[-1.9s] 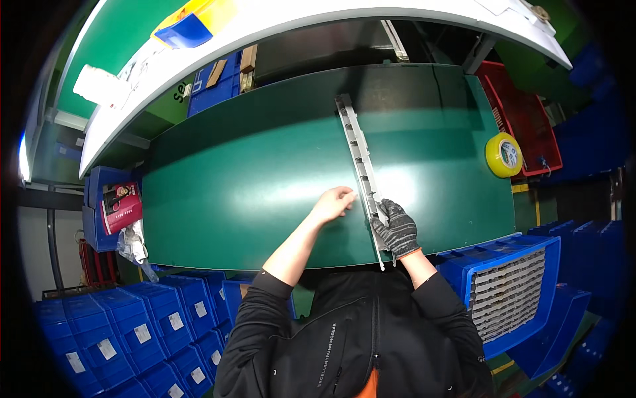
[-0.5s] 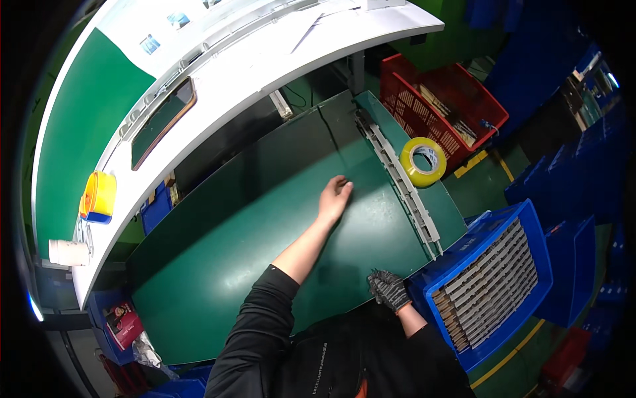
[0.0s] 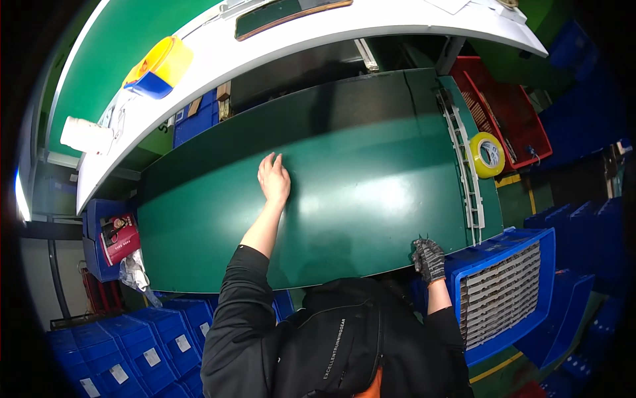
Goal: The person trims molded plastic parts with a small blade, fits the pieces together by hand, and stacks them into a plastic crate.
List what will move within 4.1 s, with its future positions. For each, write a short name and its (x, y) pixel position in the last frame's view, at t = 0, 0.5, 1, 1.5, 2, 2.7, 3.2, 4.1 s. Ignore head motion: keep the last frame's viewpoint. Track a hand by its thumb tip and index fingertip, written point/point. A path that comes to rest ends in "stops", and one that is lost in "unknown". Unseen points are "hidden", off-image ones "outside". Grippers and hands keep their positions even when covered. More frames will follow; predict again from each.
small trimming blade: (419, 239) (435, 252) (427, 245) (418, 237) (410, 230) (413, 236) (413, 234) (419, 241)
left hand: (281, 168)/(278, 155) (342, 195)/(345, 179) (439, 252)/(453, 233) (421, 282)/(425, 276) (292, 205)/(279, 171) (290, 195)/(269, 158) (291, 203)/(277, 168) (292, 204)/(275, 167)
right hand: (419, 242)/(416, 245) (437, 257)/(434, 257) (459, 284)/(459, 282) (455, 269)/(452, 266) (402, 235)/(397, 236) (404, 237)/(403, 241) (406, 236)/(405, 238) (414, 239)/(410, 242)

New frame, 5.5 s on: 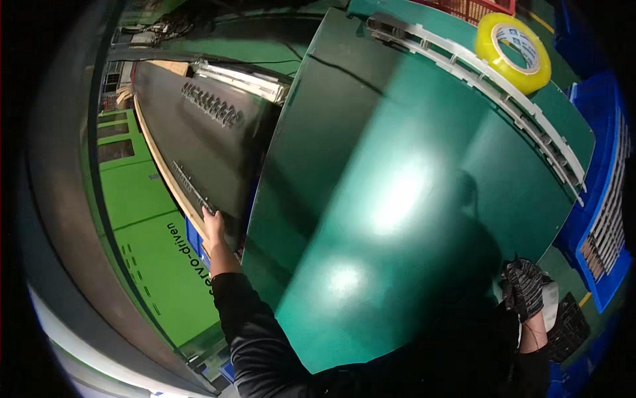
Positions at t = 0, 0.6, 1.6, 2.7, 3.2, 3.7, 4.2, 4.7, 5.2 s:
long grey finned plastic strip: (194, 187) (214, 131) (359, 283) (373, 371) (376, 371) (373, 373) (375, 374) (381, 379) (404, 364)
small trimming blade: hidden hidden hidden (382, 346) (374, 369) (383, 373) (390, 369) hidden hidden
left hand: (216, 210)/(203, 203) (245, 136)/(240, 130) (374, 292)/(356, 288) (370, 380)/(380, 363) (375, 380)/(382, 367) (371, 382)/(380, 365) (373, 383)/(384, 367) (375, 387)/(382, 367) (379, 385)/(388, 366)
right hand: (512, 264)/(511, 277) (509, 271)/(507, 275) (430, 325)/(437, 327) (389, 358)/(392, 349) (384, 376)/(385, 368) (394, 377)/(393, 372) (395, 378)/(399, 367) (382, 384)/(365, 369) (399, 372)/(398, 359)

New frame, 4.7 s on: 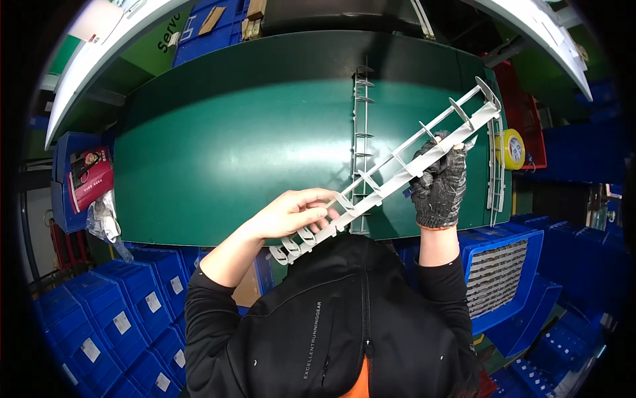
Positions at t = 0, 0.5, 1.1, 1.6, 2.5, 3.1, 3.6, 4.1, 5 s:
long grey finned plastic strip: (386, 180) (387, 192) (380, 183) (382, 183) (367, 168) (373, 162) (368, 161) (376, 167) (378, 141)
small trimming blade: hidden hidden hidden hidden (368, 187) (385, 170) hidden hidden hidden
left hand: (324, 211)/(339, 196) (327, 212)/(342, 201) (332, 203)/(338, 201) (337, 204)/(340, 195) (345, 207)/(344, 199) (350, 201)/(348, 189) (348, 199)/(347, 187) (331, 188)/(333, 165) (335, 178)/(334, 184)
right hand: (461, 144)/(435, 137) (415, 177)/(406, 173) (408, 183)/(406, 188) (397, 178)/(394, 176) (380, 195)/(375, 194) (390, 174)/(385, 175) (419, 173)/(415, 176) (415, 156)/(408, 156) (369, 204)/(361, 213)

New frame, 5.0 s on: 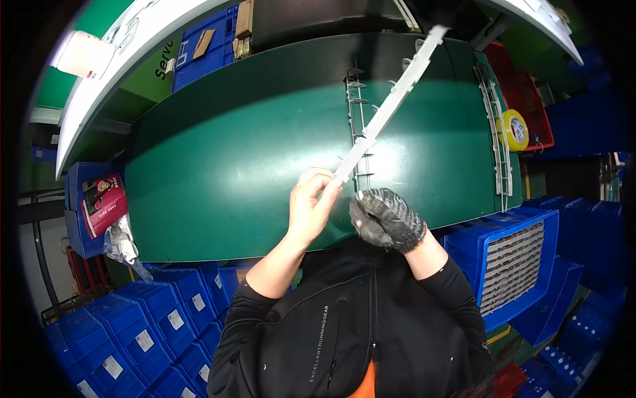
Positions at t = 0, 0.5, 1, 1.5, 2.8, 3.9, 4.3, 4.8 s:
long grey finned plastic strip: (368, 139) (391, 139) (344, 141) (333, 139) (317, 136) stops
long grey finned plastic strip: (358, 134) (358, 134) (358, 134) (358, 134) (226, 189) (302, 237) (184, 191) (330, 172)
small trimming blade: hidden hidden (356, 175) (355, 171) (370, 168) (389, 167) (368, 166) hidden
left hand: (335, 181)/(335, 187) (337, 189)/(347, 192) (313, 173)/(335, 176) (296, 165)/(321, 169) (213, 115)/(224, 114) (340, 173)/(339, 184) (64, 206)/(80, 225) (186, 185)/(207, 205)
right hand: (367, 202)/(361, 212) (388, 155)/(383, 159) (365, 183)/(361, 182) (361, 175)/(361, 174) (368, 186)/(362, 187) (384, 177)/(388, 178) (358, 181)/(353, 184) (427, 141)/(424, 147)

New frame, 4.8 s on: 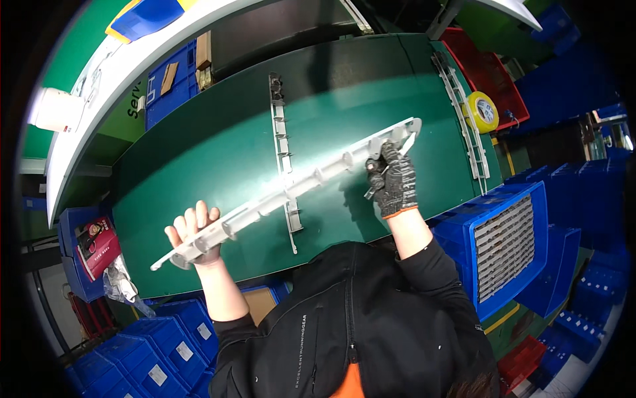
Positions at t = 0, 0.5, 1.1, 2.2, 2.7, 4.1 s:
long grey finned plastic strip: (283, 194) (303, 213) (293, 208) (297, 209) (294, 212) (298, 202)
small trimming blade: hidden hidden (306, 202) (311, 201) (323, 195) hidden
left hand: (167, 223)/(188, 239) (301, 184)/(325, 201) (286, 177)/(304, 184) (295, 181)/(308, 185) (290, 180)/(308, 189) (306, 187)/(300, 202)
right hand: (387, 142)/(385, 148) (328, 162)/(325, 159) (318, 210)/(322, 203) (323, 208)/(327, 200) (333, 202)/(336, 196) (332, 197)/(328, 207)

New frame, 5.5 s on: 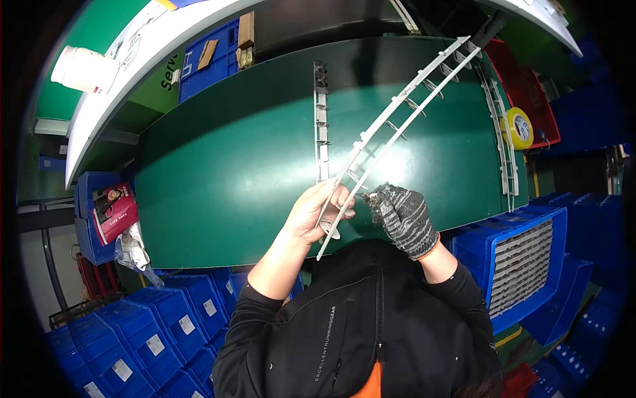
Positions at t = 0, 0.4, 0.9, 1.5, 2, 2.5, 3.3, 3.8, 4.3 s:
long grey finned plastic strip: (322, 145) (322, 145) (322, 145) (322, 145) (253, 176) (188, 184) (348, 188) (349, 202) (349, 196)
long grey finned plastic strip: (388, 131) (384, 131) (391, 133) (427, 154) (381, 156) (285, 163) (370, 186) (369, 200) (381, 186)
small trimming blade: (366, 196) (365, 179) hidden hidden hidden hidden hidden hidden (411, 195)
left hand: (330, 179)/(331, 202) (345, 182)/(353, 193) (358, 187)/(351, 192) (354, 194)/(341, 172) (267, 202)/(264, 200) (237, 233)/(221, 222) (344, 208)/(348, 195) (343, 219)/(351, 207) (347, 217)/(351, 205)
right hand: (375, 204)/(371, 204) (376, 191)/(376, 189) (390, 201)/(381, 217) (432, 187)/(436, 179) (391, 188)/(394, 177) (346, 206)/(343, 198) (384, 215)/(382, 209) (382, 229)/(377, 222) (394, 211)/(393, 201)

